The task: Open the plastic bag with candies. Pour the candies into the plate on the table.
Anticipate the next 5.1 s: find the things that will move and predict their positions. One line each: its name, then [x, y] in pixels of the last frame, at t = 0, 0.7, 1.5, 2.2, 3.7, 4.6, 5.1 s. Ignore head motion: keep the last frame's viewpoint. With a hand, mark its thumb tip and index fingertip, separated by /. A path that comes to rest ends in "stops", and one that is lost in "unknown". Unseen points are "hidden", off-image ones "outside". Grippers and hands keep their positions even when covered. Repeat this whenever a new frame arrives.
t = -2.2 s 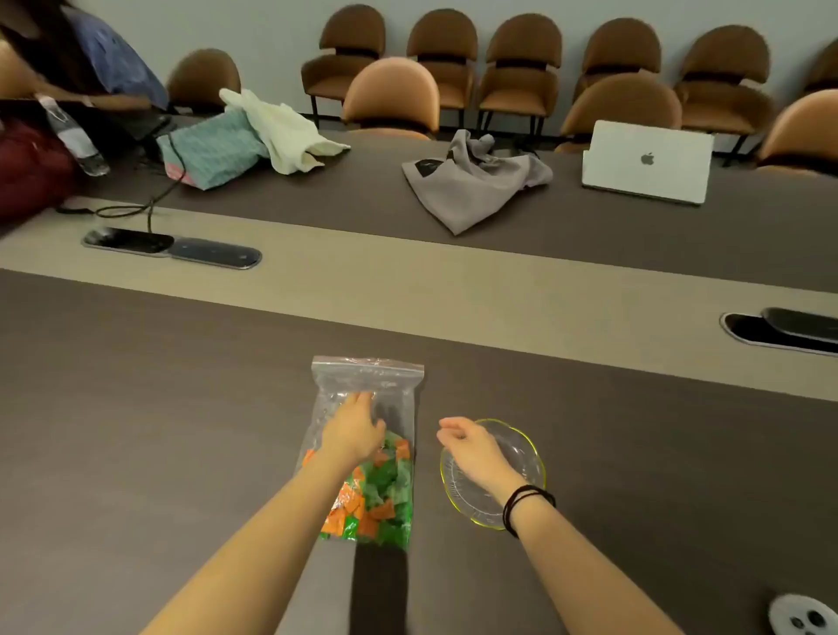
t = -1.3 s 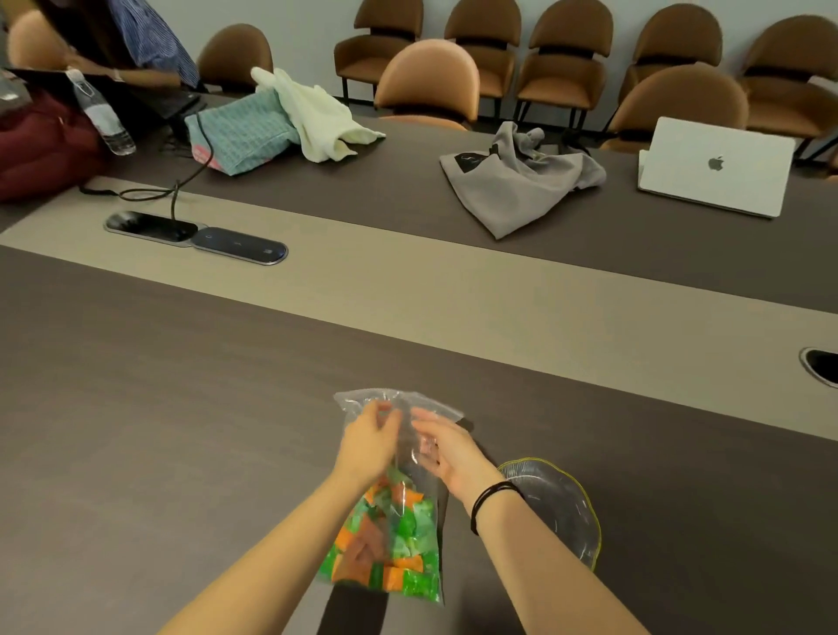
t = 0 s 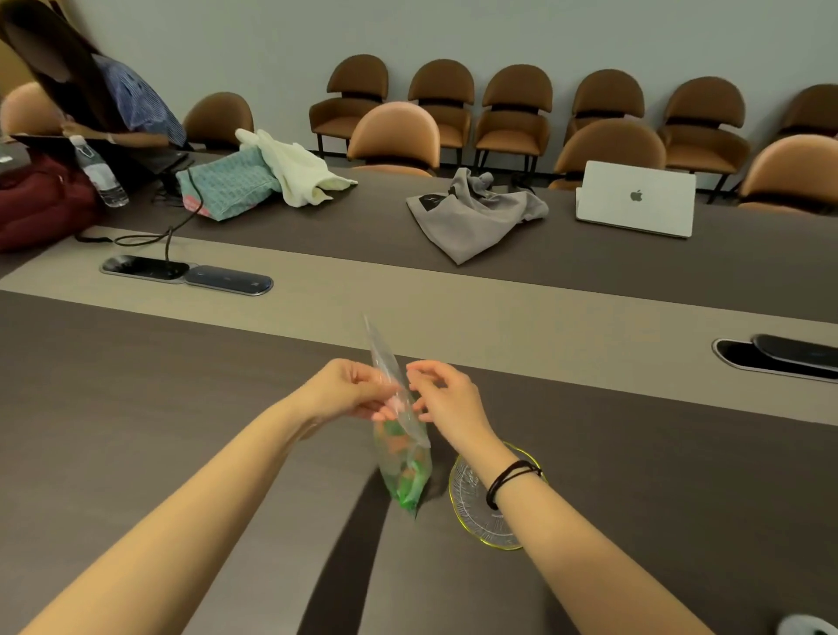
clear plastic zip bag: [399, 426] [405, 438] [412, 439] [418, 426] [503, 429] [484, 402] [462, 419]
pile of green and orange candies: [405, 465] [405, 465] [411, 466] [412, 455] [435, 440] [416, 396] [422, 419]
left hand: [397, 388]/[403, 399] [411, 391]/[407, 401] [391, 401]/[390, 407] [365, 386]/[357, 397] [436, 390]/[459, 400] [406, 321]/[422, 334] [417, 335]/[442, 355]
right hand: [408, 375]/[400, 371] [402, 380]/[395, 383] [442, 392]/[433, 406] [496, 381]/[500, 374] [504, 298]/[505, 306] [568, 358]/[568, 360] [568, 424]/[566, 418]

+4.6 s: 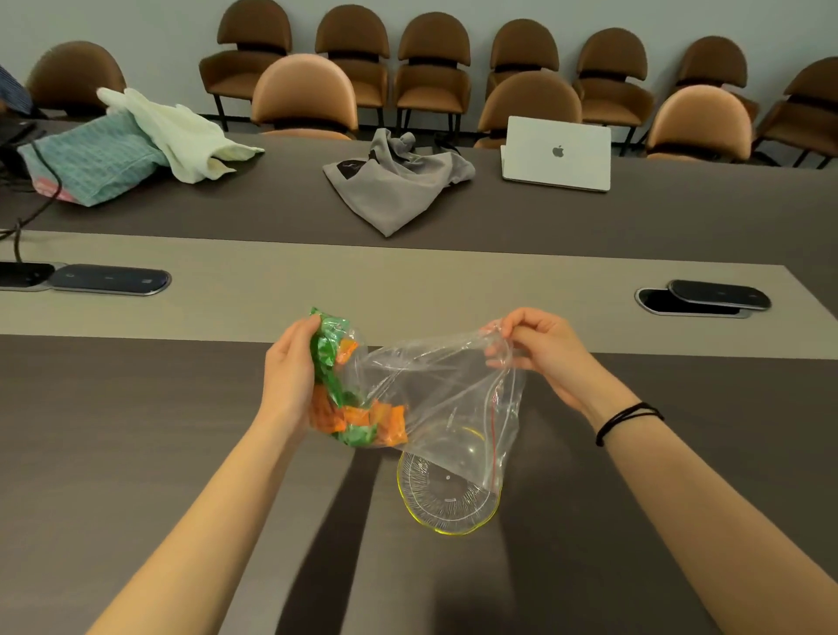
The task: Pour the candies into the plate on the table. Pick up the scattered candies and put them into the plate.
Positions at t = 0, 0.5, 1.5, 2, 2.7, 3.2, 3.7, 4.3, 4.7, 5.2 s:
clear plastic zip bag: [422, 393] [400, 413] [398, 411] [409, 406] [426, 392] [356, 381] [385, 384] stops
pile of green and orange candies: [348, 393] [359, 414] [440, 463] [447, 473] [454, 480] stops
green wrapped candy: hidden hidden hidden hidden [359, 458] [359, 458] [359, 458] [370, 475] [440, 461] hidden
left hand: [320, 316]/[340, 330] [333, 332]/[366, 351] [390, 317]/[424, 335] [434, 305]/[460, 327] [396, 255]/[431, 275] [266, 364]/[283, 361] [364, 402]/[345, 390] [370, 485]/[376, 468] [438, 460]/[450, 453] [373, 468]/[385, 431]
right hand: [504, 335]/[504, 340] [510, 400]/[507, 396] [497, 435]/[495, 421] [501, 450]/[508, 440] [488, 450]/[492, 419] [451, 406]/[444, 407] [451, 366]/[460, 358] [463, 435]/[476, 413] [484, 441]/[480, 431] [507, 450]/[500, 440]

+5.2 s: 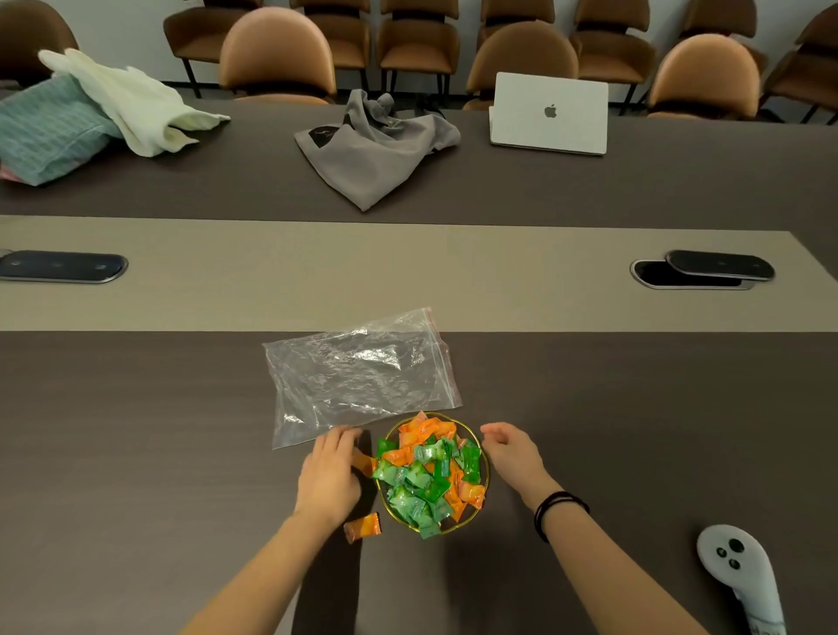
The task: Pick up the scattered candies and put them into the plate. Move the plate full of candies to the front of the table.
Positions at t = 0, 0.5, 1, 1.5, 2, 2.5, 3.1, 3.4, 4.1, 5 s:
gold-rimmed glass plate: [432, 474] [432, 474] [432, 474] [432, 474] [432, 474] [432, 474] [432, 474] [432, 474] [476, 471] [515, 270]
pile of green and orange candies: [429, 474] [429, 474] [429, 474] [429, 474] [429, 474] [429, 474] [429, 474] [429, 474] [474, 471] [515, 269]
orange wrapped candy: [364, 462] [354, 440] [425, 473] [425, 473] [425, 473] [425, 473] hidden hidden hidden hidden
orange wrapped candy: [363, 526] [363, 526] [363, 526] [363, 526] [366, 525] [370, 525] [424, 467] hidden hidden hidden
left hand: [345, 466]/[358, 425] [348, 452]/[346, 445] [314, 498]/[306, 470] [299, 541]/[300, 500] [400, 480]/[401, 450] [363, 539]/[362, 507] [424, 475]/[418, 449] [371, 464]/[365, 438] [421, 479]/[426, 455] [481, 273]/[477, 263]
right hand: [489, 443]/[483, 430] [480, 453]/[472, 440] [469, 446]/[468, 443] [469, 450]/[474, 455] [477, 493]/[478, 478] [486, 495]/[494, 476] [492, 499]/[493, 480] [494, 500]/[490, 484] [534, 483]/[528, 459] [553, 278]/[544, 269]

